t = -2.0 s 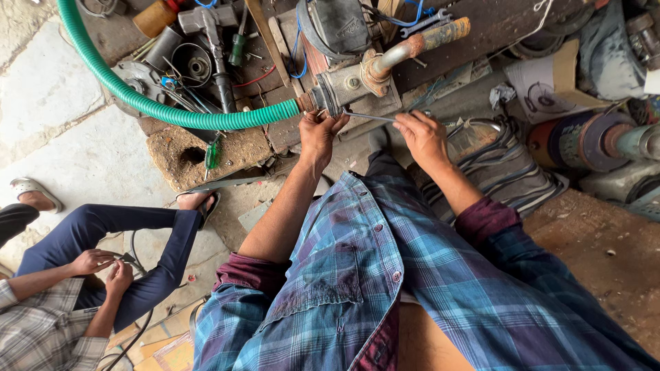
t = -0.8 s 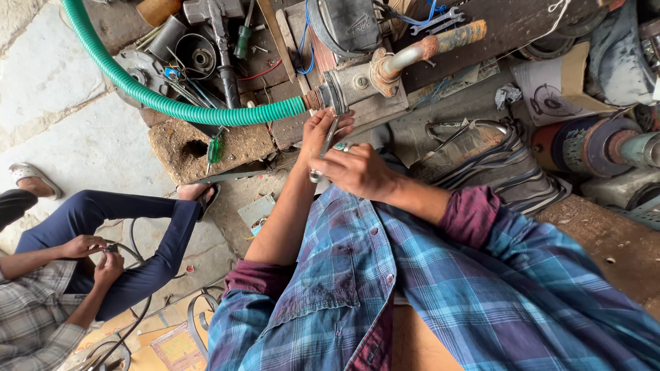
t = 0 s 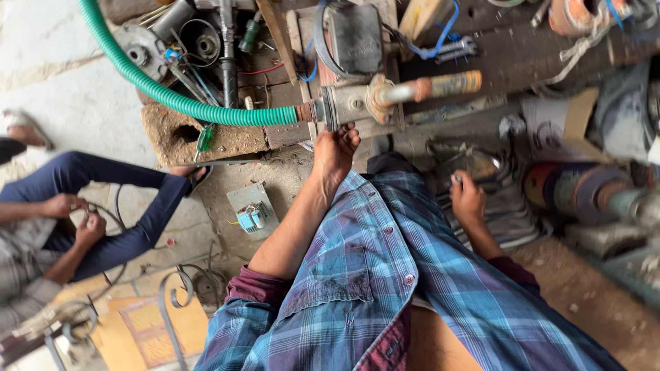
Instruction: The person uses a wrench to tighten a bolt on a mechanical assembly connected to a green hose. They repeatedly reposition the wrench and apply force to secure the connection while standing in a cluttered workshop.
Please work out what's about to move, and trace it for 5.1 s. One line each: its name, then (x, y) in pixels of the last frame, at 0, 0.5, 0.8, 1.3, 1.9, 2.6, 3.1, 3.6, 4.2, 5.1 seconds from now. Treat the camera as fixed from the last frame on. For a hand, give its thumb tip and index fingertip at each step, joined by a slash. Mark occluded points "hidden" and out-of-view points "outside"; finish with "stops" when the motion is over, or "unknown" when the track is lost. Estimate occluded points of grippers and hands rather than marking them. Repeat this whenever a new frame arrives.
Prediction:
silver metal wrench: (453, 175) (461, 164) (467, 143) (465, 147) (465, 153) (436, 159) (371, 144) (377, 135) (323, 154) (375, 136)
left hand: (336, 129)/(344, 122) (307, 139)/(315, 141) (296, 140)/(308, 155) (282, 144)/(292, 147) (295, 138)/(305, 142) (346, 146)/(349, 155) (344, 140)/(350, 136) (347, 132)/(357, 131) (312, 139)/(325, 138) (347, 119)/(353, 127)
right hand: (454, 177)/(455, 174) (459, 156)/(465, 151) (469, 136)/(473, 132) (470, 130)/(472, 131) (471, 140)/(473, 141) (462, 168)/(463, 165) (398, 160)/(396, 152) (402, 144)/(406, 139) (305, 175)/(295, 166) (398, 149)/(401, 141)

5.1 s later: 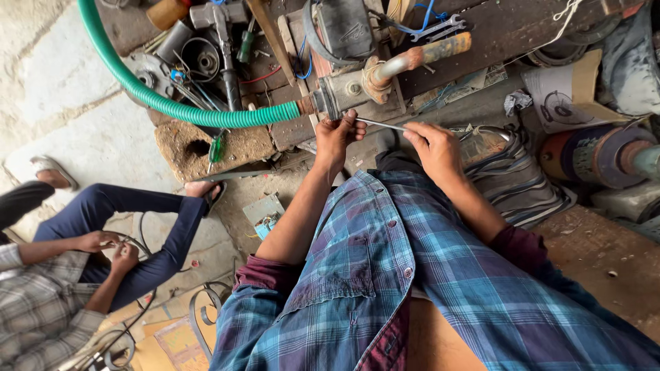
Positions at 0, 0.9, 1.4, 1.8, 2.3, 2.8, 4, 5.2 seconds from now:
silver metal wrench: (382, 125) (359, 127) (298, 158) (357, 137) (375, 114) (374, 119) (308, 146) hidden
left hand: (352, 112)/(358, 119) (338, 115)/(351, 111) (276, 166)/(287, 161) (330, 125)/(334, 132) (350, 115)/(355, 120) (353, 115)/(358, 122) (320, 141)/(325, 128) (353, 104)/(356, 105)
right hand: (406, 133)/(408, 125) (368, 138)/(369, 134) (312, 160)/(310, 156) (380, 148)/(380, 139) (395, 118)/(396, 110) (393, 126)/(393, 119) (295, 168)/(283, 165) (469, 195)/(471, 186)

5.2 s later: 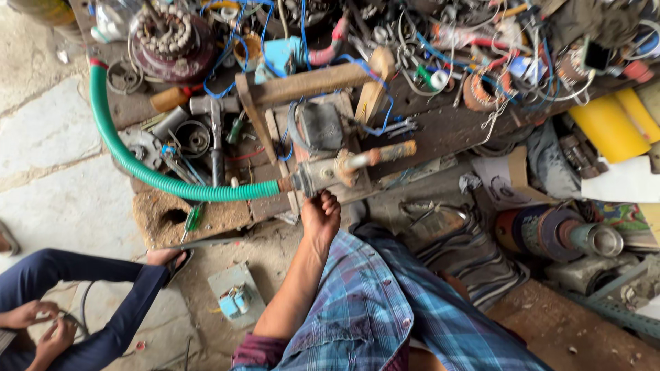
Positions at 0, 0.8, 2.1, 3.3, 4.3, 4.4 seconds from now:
silver metal wrench: hidden (435, 216) (435, 209) (396, 227) (383, 236) (368, 236)
left hand: (317, 190)/(319, 191) (321, 194)/(326, 196) (311, 205)/(319, 205) (283, 215)/(287, 218) (245, 256)/(254, 258) (246, 256)/(254, 259)
right hand: (424, 274)/(425, 265) (441, 230)/(441, 227) (445, 208)/(445, 206) (396, 229)/(404, 229) (379, 237)/(382, 236) (380, 233)/(379, 234)

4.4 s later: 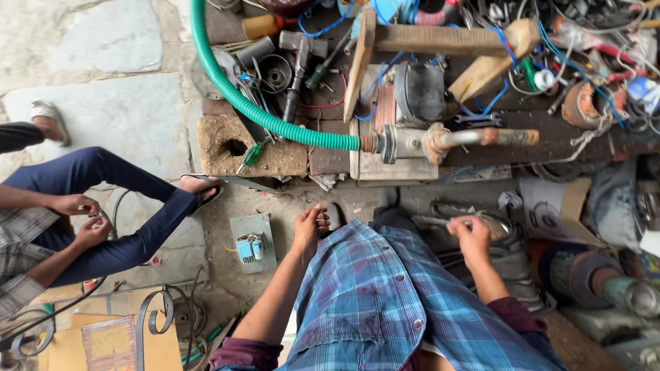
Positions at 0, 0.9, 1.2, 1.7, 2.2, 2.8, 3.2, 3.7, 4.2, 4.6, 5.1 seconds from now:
silver metal wrench: (441, 222) (414, 186) (419, 186) (411, 173) (416, 174) (403, 179) (355, 182) (358, 179) (367, 180) (363, 180) (369, 179)
left hand: (320, 207)/(326, 211) (394, 172)/(392, 172) (390, 176)/(391, 177) (262, 235)/(296, 198) (381, 190)/(383, 189) (380, 160)/(392, 165) (344, 186)/(353, 187) (291, 208)/(301, 209) (343, 192)/(343, 189) (346, 190)/(352, 197) (352, 190)/(355, 192)
right hand: (456, 222)/(454, 222) (427, 196)/(432, 189) (433, 196)/(437, 188) (430, 184)/(435, 177) (428, 181)/(438, 177) (398, 188)/(403, 185) (341, 191)/(328, 183) (335, 202)/(341, 186) (346, 201)/(346, 187) (361, 201)/(363, 197) (354, 191)/(352, 198)

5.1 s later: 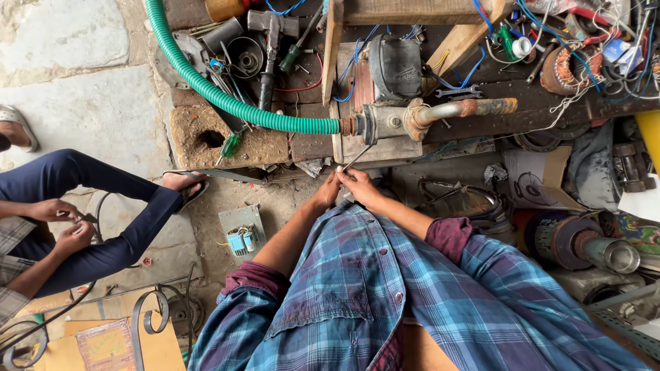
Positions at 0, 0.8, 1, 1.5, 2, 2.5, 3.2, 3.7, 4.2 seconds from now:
silver metal wrench: (356, 158) (406, 165) (344, 173) (366, 160) (408, 170) (353, 161) (377, 171) (404, 175) (391, 188)
left hand: (339, 170)/(343, 172) (325, 170)/(334, 177) (315, 184)/(325, 190) (283, 211)/(292, 219) (288, 216)/(288, 222) (295, 233)/(288, 239) (292, 223)/(285, 230) (290, 226)/(285, 233) (363, 155)/(373, 155)
right hand: (341, 171)/(340, 178) (419, 180)/(425, 176) (339, 185)/(331, 183) (349, 176)/(354, 183) (413, 180)/(419, 174) (327, 192)/(337, 180) (374, 179)/(376, 177) (380, 204)/(386, 201) (399, 209)/(394, 199)

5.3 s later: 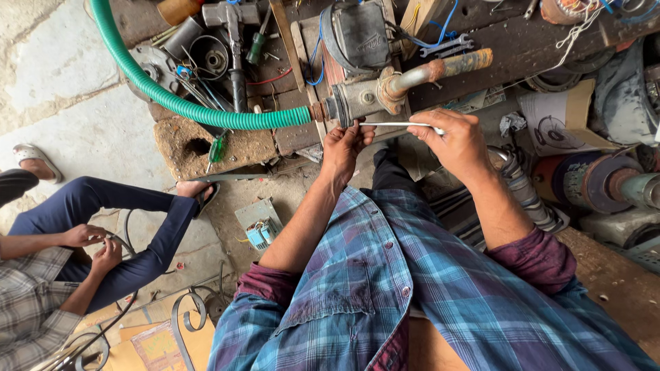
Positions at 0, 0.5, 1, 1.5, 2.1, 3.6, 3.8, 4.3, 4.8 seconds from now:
silver metal wrench: (400, 125) (318, 148) (372, 135) (357, 151) (338, 150) (459, 173) (476, 191) (491, 169) (496, 147)
left hand: (354, 123)/(363, 122) (304, 155)/(309, 149) (275, 183)/(281, 184) (285, 172)/(290, 176) (281, 205)/(286, 208) (358, 123)/(362, 124) (360, 118)/(363, 116) (359, 118)/(365, 119) (337, 128)/(348, 135)
right hand: (411, 129)/(413, 120) (299, 170)/(295, 162) (377, 152)/(378, 150) (350, 164)/(357, 156) (322, 174)/(335, 167) (439, 203)/(450, 201) (454, 211)/(464, 213) (475, 184)/(485, 186) (486, 164)/(497, 164)

